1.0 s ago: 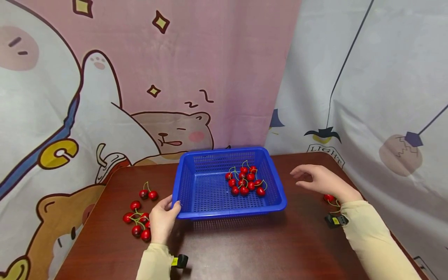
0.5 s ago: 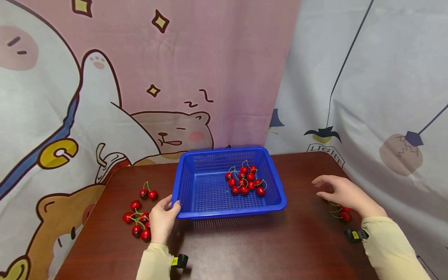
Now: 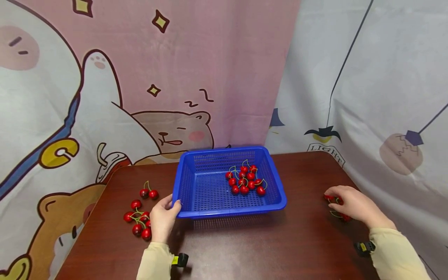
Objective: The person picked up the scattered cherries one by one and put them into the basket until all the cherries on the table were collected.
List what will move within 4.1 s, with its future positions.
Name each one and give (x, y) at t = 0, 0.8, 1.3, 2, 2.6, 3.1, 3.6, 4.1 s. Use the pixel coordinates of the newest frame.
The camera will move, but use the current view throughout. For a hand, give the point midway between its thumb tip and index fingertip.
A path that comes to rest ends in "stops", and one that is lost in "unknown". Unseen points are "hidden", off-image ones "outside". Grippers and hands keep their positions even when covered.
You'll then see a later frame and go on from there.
pair of red cherries: (333, 200) (331, 198) (331, 198) (330, 196) (318, 191) (299, 175) (278, 164) (259, 167)
right hand: (331, 203) (338, 208) (340, 208) (340, 201) (324, 188) (305, 169) (283, 157) (262, 159)

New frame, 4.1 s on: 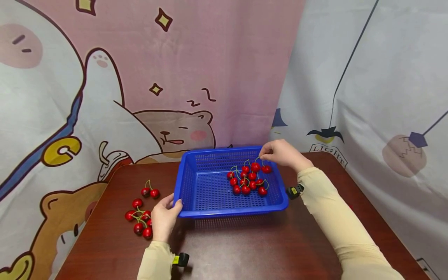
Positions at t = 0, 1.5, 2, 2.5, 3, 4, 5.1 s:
pair of red cherries: (261, 167) (253, 199) (253, 204) stops
right hand: (264, 159) (252, 191) (250, 188) (253, 185) (266, 183) (312, 195) (335, 211)

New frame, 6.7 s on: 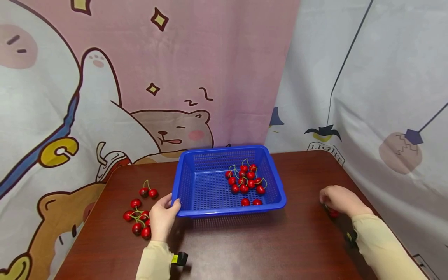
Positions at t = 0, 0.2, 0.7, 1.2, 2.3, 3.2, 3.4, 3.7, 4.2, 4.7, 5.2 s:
pair of red cherries: (333, 212) (328, 209) (308, 189) (297, 171) (260, 166) (249, 187) (249, 190) (249, 193) stops
right hand: (330, 204) (327, 202) (316, 186) (304, 164) (263, 159) (248, 180) (248, 183) (248, 186) (249, 184) (251, 172) (267, 159)

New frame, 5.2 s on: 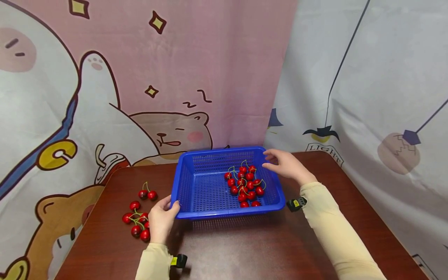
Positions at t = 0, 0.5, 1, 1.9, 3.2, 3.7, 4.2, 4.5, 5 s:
left hand: (177, 200) (177, 200) (177, 200) (171, 198) (172, 199) (174, 206) stops
right hand: (266, 161) (276, 164) (277, 171) (275, 175) stops

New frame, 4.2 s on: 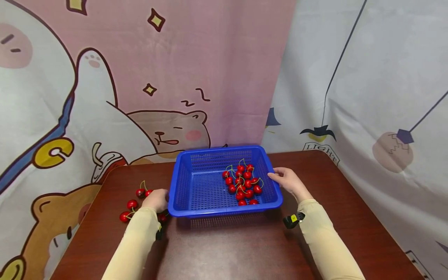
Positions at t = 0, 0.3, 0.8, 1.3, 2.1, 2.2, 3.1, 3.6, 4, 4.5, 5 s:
pair of red cherries: (162, 218) (162, 218) (162, 219) (161, 219) (156, 195) (155, 191) (185, 163) (195, 166) (198, 170) (199, 179) (199, 181)
left hand: (172, 204) (173, 206) (172, 207) (172, 207) (159, 184) (158, 178) (185, 152) (194, 156) (197, 164) (198, 171) (199, 172)

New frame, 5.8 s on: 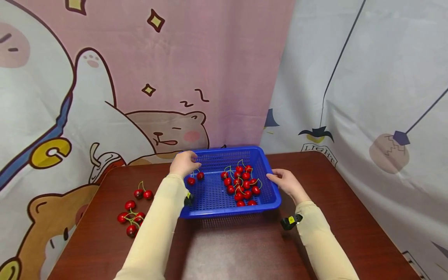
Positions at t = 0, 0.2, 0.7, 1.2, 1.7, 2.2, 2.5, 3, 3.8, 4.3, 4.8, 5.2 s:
pair of red cherries: (143, 194) (143, 194) (143, 194) (143, 194) (143, 194) (143, 194) (146, 194) (145, 197) (151, 179) (168, 163) (192, 155) (203, 158)
left hand: (199, 161) (195, 156) (175, 149) (163, 156) (154, 169) (147, 180) (146, 183) (143, 189) (147, 177) (163, 160) (187, 152) (200, 154)

